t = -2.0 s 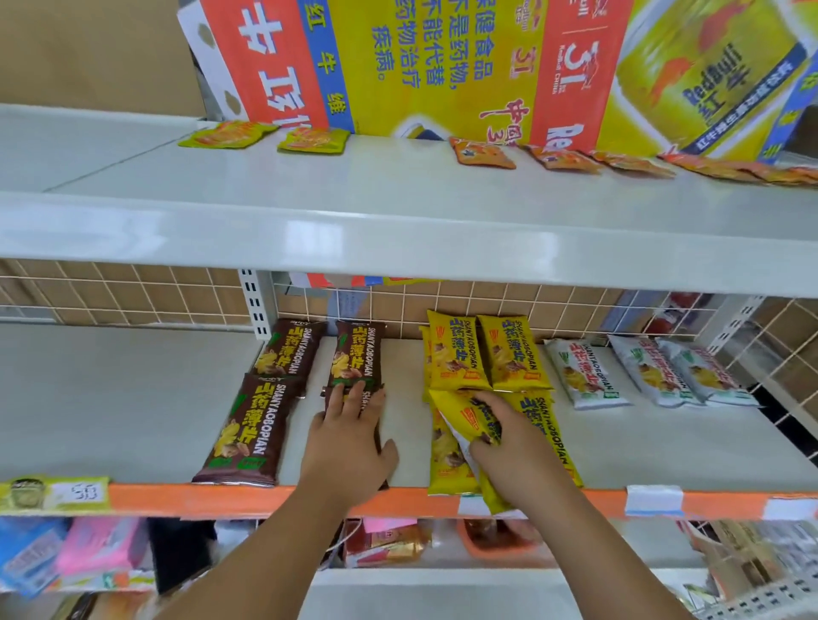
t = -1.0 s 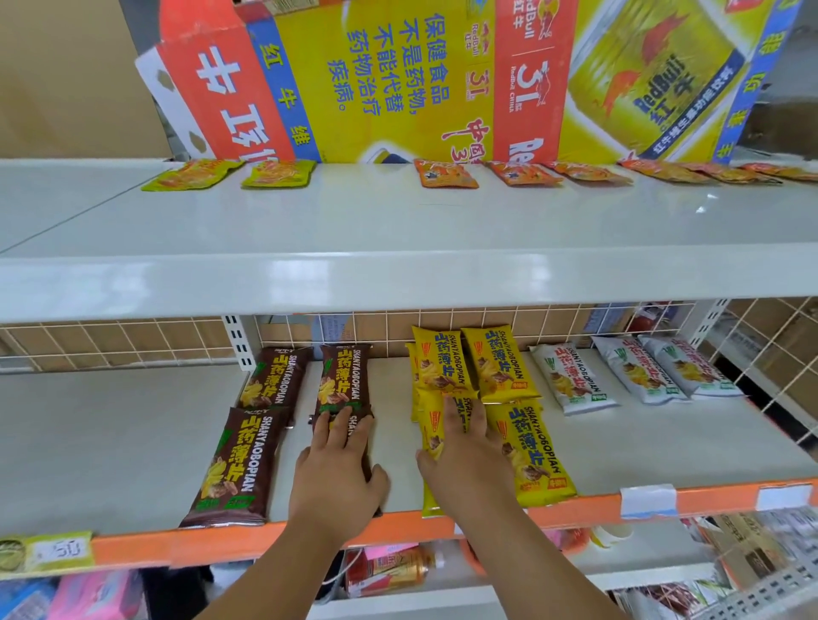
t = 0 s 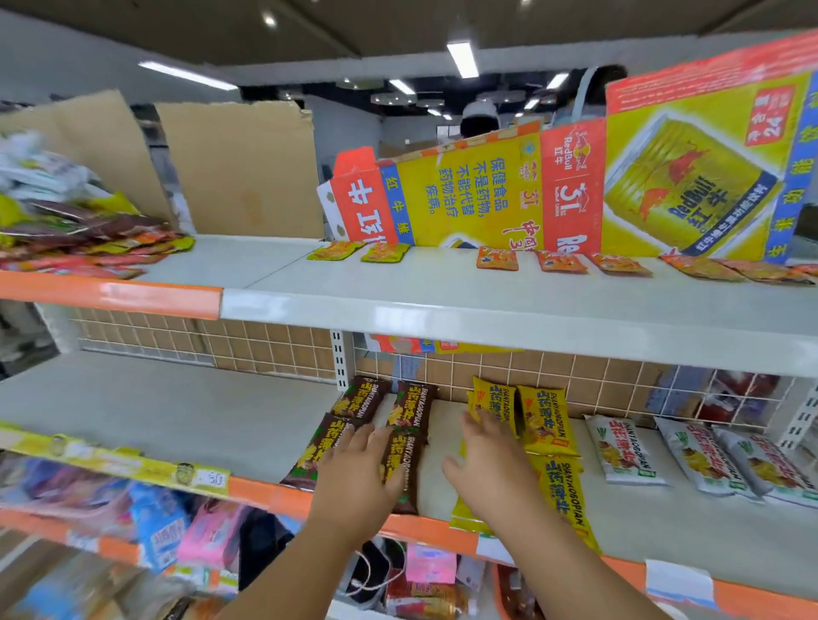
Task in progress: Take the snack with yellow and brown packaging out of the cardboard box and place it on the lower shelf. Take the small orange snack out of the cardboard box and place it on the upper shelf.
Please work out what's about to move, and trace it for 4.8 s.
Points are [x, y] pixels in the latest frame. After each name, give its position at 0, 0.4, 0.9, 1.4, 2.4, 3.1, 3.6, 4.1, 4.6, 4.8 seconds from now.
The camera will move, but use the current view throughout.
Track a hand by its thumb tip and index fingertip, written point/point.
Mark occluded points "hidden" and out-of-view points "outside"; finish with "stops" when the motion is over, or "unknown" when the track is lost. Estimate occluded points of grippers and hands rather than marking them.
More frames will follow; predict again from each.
small orange snack packet: hidden hidden hidden hidden [111, 277] [34, 228] [159, 235] [245, 234] [215, 256] [220, 261]
small orange snack packet: hidden hidden hidden hidden [108, 251] [97, 253] [206, 210] [242, 257] [266, 257] [265, 252]
left hand: [400, 462]/[389, 421] [317, 453]/[315, 411] outside outside [68, 261]/[68, 254] [13, 178]/[29, 169] [154, 184]/[163, 184] [235, 230]/[253, 224] [234, 235]/[237, 239] [237, 257]/[248, 244]
right hand: [446, 450]/[465, 406] [354, 460]/[375, 409] [71, 408]/[110, 336] [19, 260]/[26, 211] [139, 232]/[139, 231] [134, 252]/[139, 255] [242, 204]/[248, 208] [244, 253]/[272, 254] [249, 253]/[269, 247] [254, 253]/[275, 246]

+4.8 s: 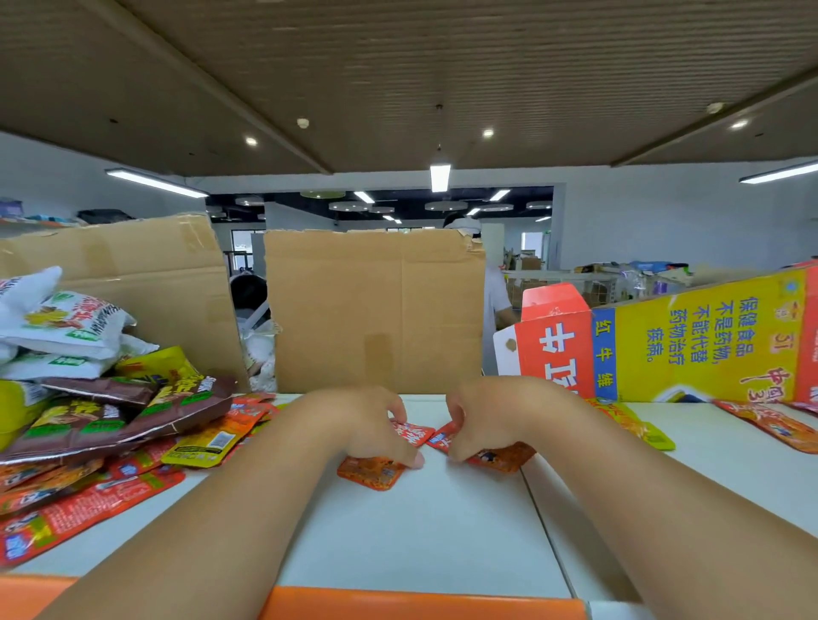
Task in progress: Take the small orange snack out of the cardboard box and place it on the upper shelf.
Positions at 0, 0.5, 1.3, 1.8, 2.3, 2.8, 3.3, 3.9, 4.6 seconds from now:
small orange snack packet: [381, 460] [400, 389] [390, 363] [572, 332] outside outside outside outside outside
small orange snack packet: [486, 451] [486, 389] [469, 367] [666, 337] outside outside outside outside outside
left hand: [427, 457]/[408, 421] [416, 403]/[417, 372] [409, 369]/[407, 332] [578, 342]/[569, 295] outside outside/[781, 386] outside/[774, 394] outside/[764, 392] outside/[778, 409]
right hand: [454, 449]/[465, 428] [461, 383]/[477, 363] [454, 360]/[473, 346] [610, 329]/[633, 312] outside outside outside outside outside

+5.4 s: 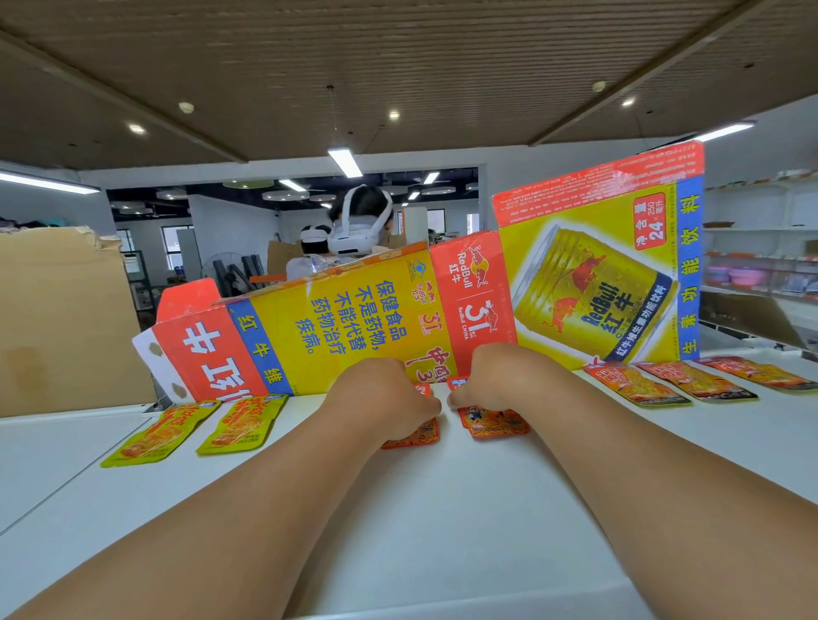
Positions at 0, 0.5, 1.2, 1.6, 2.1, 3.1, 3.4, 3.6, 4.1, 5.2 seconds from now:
small orange snack packet: [419, 428] [420, 429] [421, 430] [421, 429] [419, 430] [407, 415] [407, 415] [407, 415] hidden hidden
left hand: [435, 392]/[407, 390] [436, 393]/[408, 390] [436, 394]/[407, 395] [439, 393]/[406, 397] [440, 389]/[401, 402] [411, 342]/[414, 322] [347, 310]/[349, 272] [203, 309]/[215, 273] outside outside
right hand: [445, 397]/[475, 382] [449, 399]/[475, 388] [448, 392]/[476, 385] [444, 397]/[475, 389] [442, 390]/[474, 380] [440, 316]/[451, 311] [361, 292]/[368, 274] [238, 285]/[249, 264] outside outside

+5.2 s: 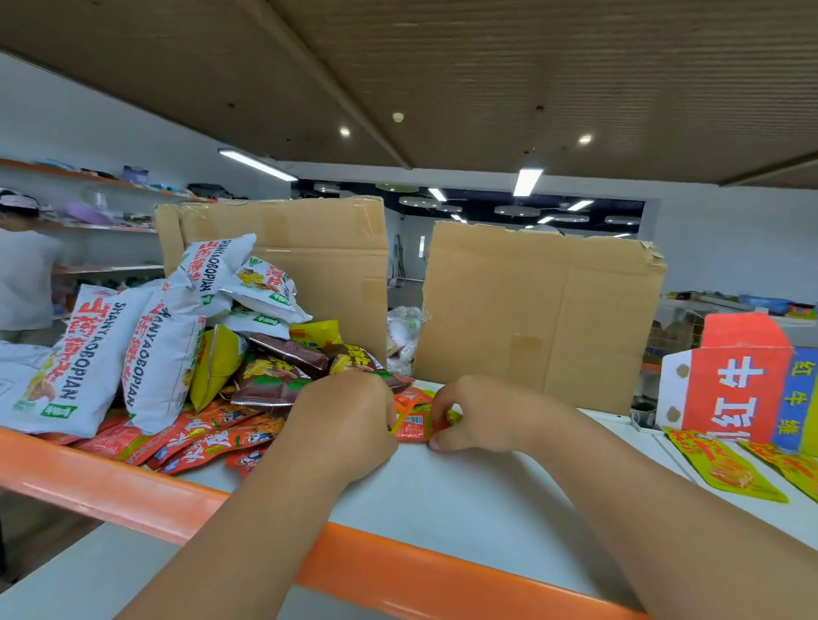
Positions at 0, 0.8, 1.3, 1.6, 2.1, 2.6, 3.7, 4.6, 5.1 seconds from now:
small orange snack packet: [419, 426] [484, 431] [505, 456] [510, 465] [524, 459] [508, 425] outside outside outside
yellow and orange snack packet with black edge: [399, 412] [407, 412] [441, 422] [444, 434] [433, 439] [435, 420] [684, 393] outside outside
left hand: [384, 428]/[382, 427] [381, 388]/[379, 404] [447, 443]/[419, 416] [442, 459]/[415, 435] [454, 456]/[441, 413] [448, 430]/[437, 397] [679, 418]/[663, 383] outside outside
right hand: [430, 440]/[437, 429] [517, 400]/[524, 410] [500, 476]/[485, 436] [508, 484]/[488, 439] [498, 470]/[508, 439] [474, 420]/[478, 398] [781, 394]/[800, 382] outside outside

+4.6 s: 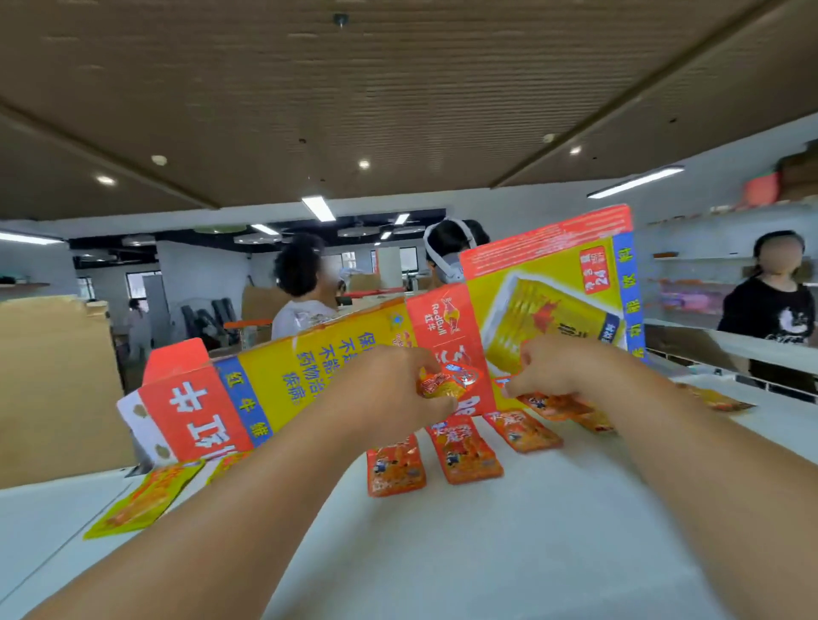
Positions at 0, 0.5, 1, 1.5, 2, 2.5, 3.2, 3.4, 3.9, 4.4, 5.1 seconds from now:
small orange snack packet: [547, 401] [531, 434] [533, 441] [532, 441] [527, 437] stops
yellow and orange snack packet with black edge: [442, 381] [434, 398] [432, 404] [433, 402] [403, 374] [435, 382] [499, 367] [561, 366] [602, 414] [602, 422] [594, 422]
left hand: [457, 394]/[441, 364] [441, 408]/[427, 392] [439, 409]/[425, 396] [440, 409]/[426, 398] [425, 386]/[404, 345] [436, 386]/[436, 356] [449, 400]/[442, 348] [460, 401]/[453, 347] [473, 416]/[467, 365] [468, 420]/[468, 373] [466, 420]/[470, 383]
right hand: [497, 392]/[529, 377] [489, 419]/[519, 405] [490, 427]/[519, 409] [485, 426]/[521, 412] [447, 389]/[440, 399] [429, 387]/[439, 352] [480, 378]/[493, 331] [541, 372]/[563, 360] [585, 414]/[622, 404] [584, 420]/[618, 409] [554, 386]/[568, 367]

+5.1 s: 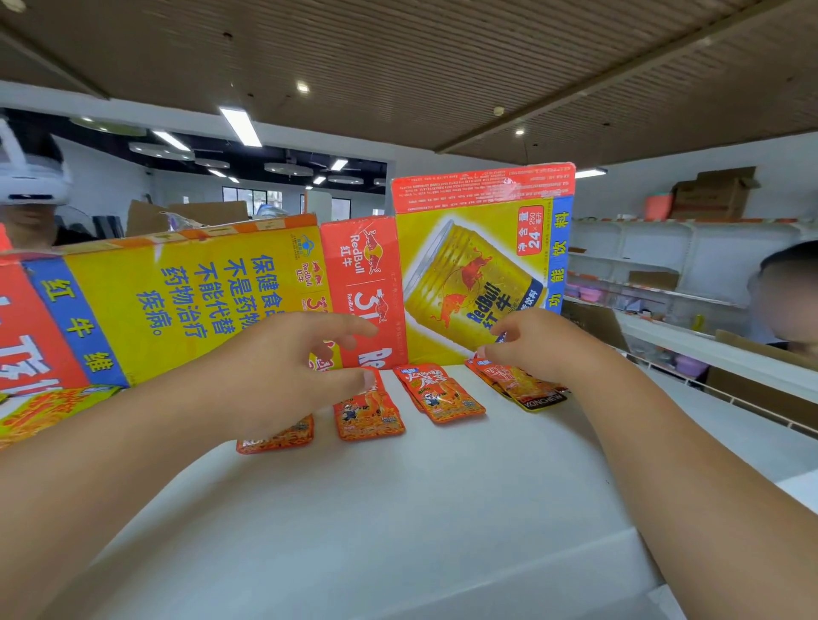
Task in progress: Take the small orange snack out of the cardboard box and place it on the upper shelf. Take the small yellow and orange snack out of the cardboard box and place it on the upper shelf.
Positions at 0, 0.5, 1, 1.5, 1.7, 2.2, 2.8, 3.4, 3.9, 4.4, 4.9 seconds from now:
left hand: [372, 369]/[384, 327] [358, 358]/[365, 319] [316, 299]/[324, 249] outside outside unknown
right hand: [473, 345]/[489, 327] [458, 331]/[462, 312] [366, 309]/[370, 286] outside outside unknown

